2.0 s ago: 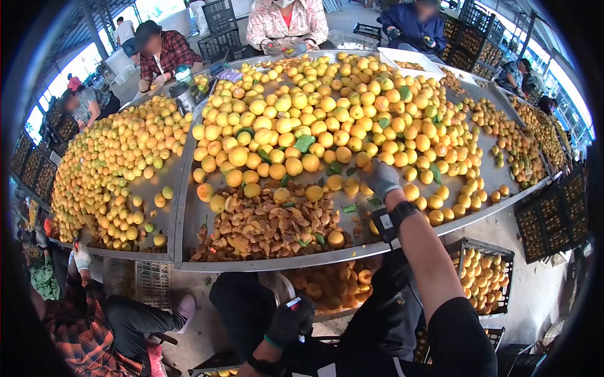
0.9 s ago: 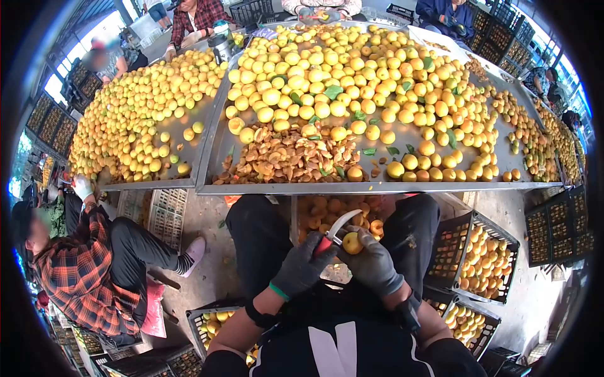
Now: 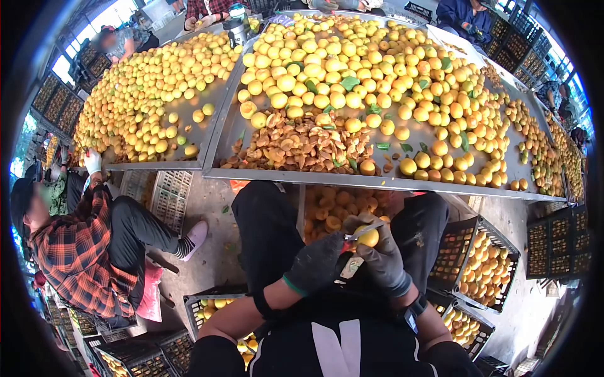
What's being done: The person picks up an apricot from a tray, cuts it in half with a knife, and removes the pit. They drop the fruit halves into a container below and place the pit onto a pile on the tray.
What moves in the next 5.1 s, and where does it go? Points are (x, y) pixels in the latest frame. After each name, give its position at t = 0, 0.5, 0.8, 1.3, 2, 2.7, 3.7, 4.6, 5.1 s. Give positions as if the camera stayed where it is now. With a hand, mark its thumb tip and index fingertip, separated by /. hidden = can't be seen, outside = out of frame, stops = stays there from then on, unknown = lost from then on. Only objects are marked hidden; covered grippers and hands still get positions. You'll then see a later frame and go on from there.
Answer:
curved knife with red handle: (351, 239) (333, 218) (346, 242) (347, 258) (342, 249) (339, 235) (340, 235) (347, 230) (344, 230)
small yellow apricot: (367, 237) (376, 229) (385, 233) (381, 241) (375, 235) (359, 222) (357, 220) (362, 215) (360, 221)
left hand: (349, 254)/(344, 237) (340, 257)/(348, 239) (345, 259)/(342, 243) (345, 269)/(341, 247) (340, 257)/(336, 241) (338, 244)/(333, 229) (331, 241)/(334, 212) (344, 237)/(343, 201) (334, 234)/(349, 200)
right hand: (366, 240)/(362, 218) (376, 233)/(374, 215) (395, 251)/(384, 216) (378, 262)/(386, 230) (356, 250)/(361, 216) (362, 227)/(357, 204) (350, 231)/(355, 204) (361, 222)/(355, 204) (362, 228)/(355, 208)

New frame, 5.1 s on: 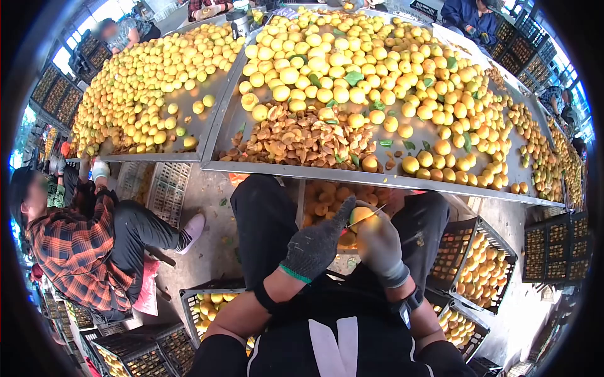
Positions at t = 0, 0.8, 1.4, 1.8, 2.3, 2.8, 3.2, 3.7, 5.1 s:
curved knife with red handle: (346, 228) (339, 218) (318, 198) (305, 204) (287, 199) (287, 205) (297, 207) (311, 213) (288, 199)
small yellow apricot: (363, 220) (360, 220) (335, 268) (342, 263) (341, 250) (340, 253) (343, 252) (343, 257) hidden
left hand: (335, 231)/(352, 198) (342, 235)/(343, 195) (337, 223)/(344, 200) (334, 219)/(337, 208) (311, 196)/(316, 196) (310, 200)/(313, 200) (322, 202)/(325, 203) (338, 216)/(338, 216) (307, 198)/(306, 200)
right hand: (365, 227)/(358, 206) (365, 220)/(357, 214) (341, 242)/(321, 251) (343, 247)/(330, 245) (339, 251)/(333, 236) (331, 261)/(329, 240) (333, 259)/(336, 239) (328, 265)/(335, 251) (379, 190)/(377, 180)

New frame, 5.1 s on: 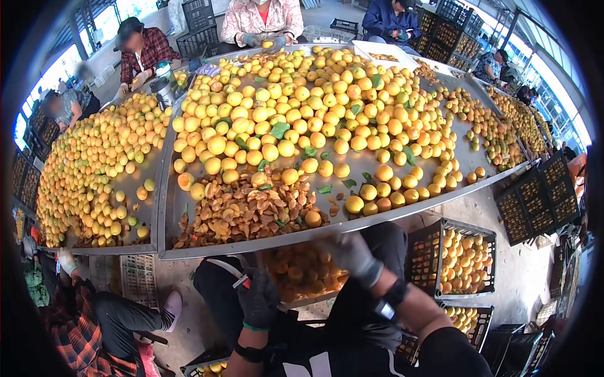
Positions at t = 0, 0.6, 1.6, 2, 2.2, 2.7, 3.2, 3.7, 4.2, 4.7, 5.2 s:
curved knife with red handle: (242, 279) (281, 273) (302, 294) (317, 303) (308, 304) (300, 306) (304, 304) (308, 306) (311, 307) (299, 305) (306, 314)
orange-yellow apricot: (384, 172) (364, 195) (314, 299) (319, 293) (323, 296) (317, 301) (318, 300) (320, 305) (324, 305) (333, 290) (332, 304)
left hand: (258, 273)/(258, 275) (296, 275)/(296, 279) (294, 308)/(287, 295) (310, 316)/(312, 303) (311, 312)/(306, 298) (317, 328)/(312, 328) (318, 318)/(298, 301) (319, 319)/(310, 298) (314, 315)/(306, 301) (311, 318)/(304, 295) (302, 318)/(299, 306)
right hand: (326, 244)/(322, 234) (361, 193)/(352, 187) (322, 293)/(308, 284) (317, 295)/(315, 283) (333, 283)/(315, 284) (324, 292)/(313, 289) (319, 295)/(309, 287) (326, 293)/(311, 288) (314, 314)/(312, 302) (344, 297)/(328, 271) (322, 326)/(323, 299)

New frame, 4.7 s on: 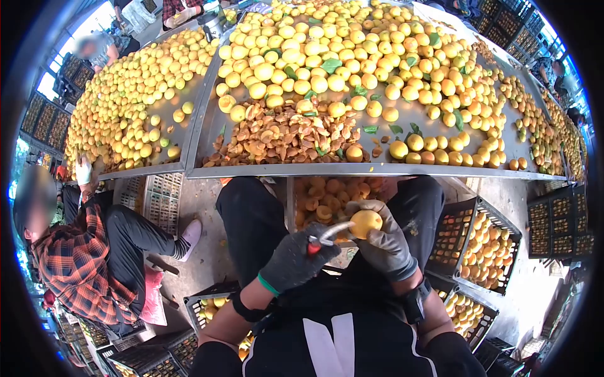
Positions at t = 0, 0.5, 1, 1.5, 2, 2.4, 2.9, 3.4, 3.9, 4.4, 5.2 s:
curved knife with red handle: (324, 238) (329, 252) (324, 256) (325, 257) (325, 251) (326, 245) (334, 244) (331, 232) (333, 228) (328, 224) (329, 229)
orange-yellow apricot: (365, 224) (361, 242) (358, 243) (356, 247) (353, 244) (352, 241) (354, 230) (347, 219) (348, 213) (339, 207) (342, 213)
left hand: (334, 256)/(332, 229) (323, 255)/(323, 241) (316, 258)/(324, 243) (317, 259)/(323, 246) (317, 253)/(324, 236) (318, 247)/(326, 232) (341, 253)/(334, 234) (332, 240)/(323, 220) (337, 241)/(326, 218) (328, 231)/(322, 212) (324, 233)/(322, 203)
right hand: (377, 234)/(364, 202) (345, 264)/(353, 232) (342, 263)/(348, 233) (339, 266)/(347, 237) (336, 259)/(346, 232) (334, 254)/(345, 228) (350, 243)/(349, 210) (349, 230)/(348, 198) (350, 225)/(343, 196) (354, 211)/(342, 197) (340, 228)/(341, 205)

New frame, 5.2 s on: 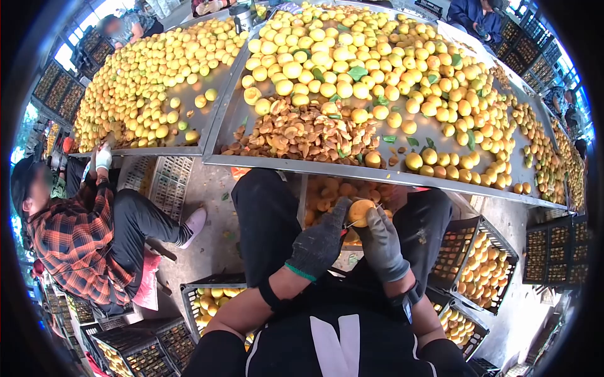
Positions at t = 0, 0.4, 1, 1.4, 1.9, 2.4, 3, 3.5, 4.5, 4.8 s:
curved knife with red handle: (345, 228) (352, 227) (340, 223) (341, 217) (328, 201) (318, 201) (311, 185) (290, 185) (298, 196) (295, 193)
orange-yellow apricot: (361, 213) (369, 213) (359, 218) (359, 208) (372, 205) (368, 189) (336, 251) (344, 244) (343, 247) (337, 256)
left hand: (340, 231)/(342, 202) (349, 231)/(357, 191) (342, 239)/(343, 214) (349, 232)/(349, 212) (344, 216)/(349, 194) (337, 216)/(344, 193) (334, 200)/(339, 183) (314, 174)/(315, 171) (322, 189)/(328, 190) (315, 185)/(324, 187)
right hand: (358, 227)/(361, 205) (369, 216)/(368, 194) (364, 237)/(357, 209) (360, 215)/(365, 203) (378, 204)/(373, 189) (383, 176)/(361, 178) (342, 229)/(324, 232) (347, 233)/(336, 229) (334, 260)/(338, 236) (330, 264)/(333, 256)

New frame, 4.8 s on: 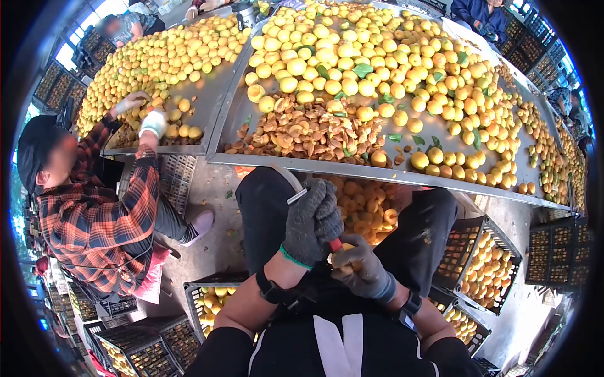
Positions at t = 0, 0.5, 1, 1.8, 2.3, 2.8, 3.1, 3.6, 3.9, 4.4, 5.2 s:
curved knife with red handle: (301, 195) (272, 188) (285, 196) (307, 194) (335, 199) (355, 231) (360, 239) (359, 245) (357, 245) (358, 236) (356, 225)
orange-yellow apricot: (343, 258) (364, 218) (349, 206) hidden hidden hidden hidden hidden hidden hidden hidden
greenish-yellow apricot: (366, 88) (366, 88) (366, 88) (364, 79) (369, 183) (390, 226) (380, 245) (379, 252) (374, 251) (376, 243) (385, 233)
left hand: (322, 187)/(331, 189) (281, 176)/(290, 179) (293, 183)/(299, 189) (327, 192)/(330, 197) (340, 201)/(336, 197) (355, 245)/(351, 225) (350, 248)/(349, 233) (347, 253)/(348, 241) (346, 252)/(349, 240) (353, 259)/(349, 235) (354, 240)/(351, 217)
right hand: (335, 267)/(339, 259) (367, 206)/(358, 198) (345, 204)/(342, 194) (360, 92)/(366, 75) (363, 194)/(357, 173) (380, 241)/(379, 208) (361, 262)/(367, 236) (358, 266)/(367, 240) (353, 263)/(363, 238) (355, 250)/(376, 227) (372, 238)/(379, 220)

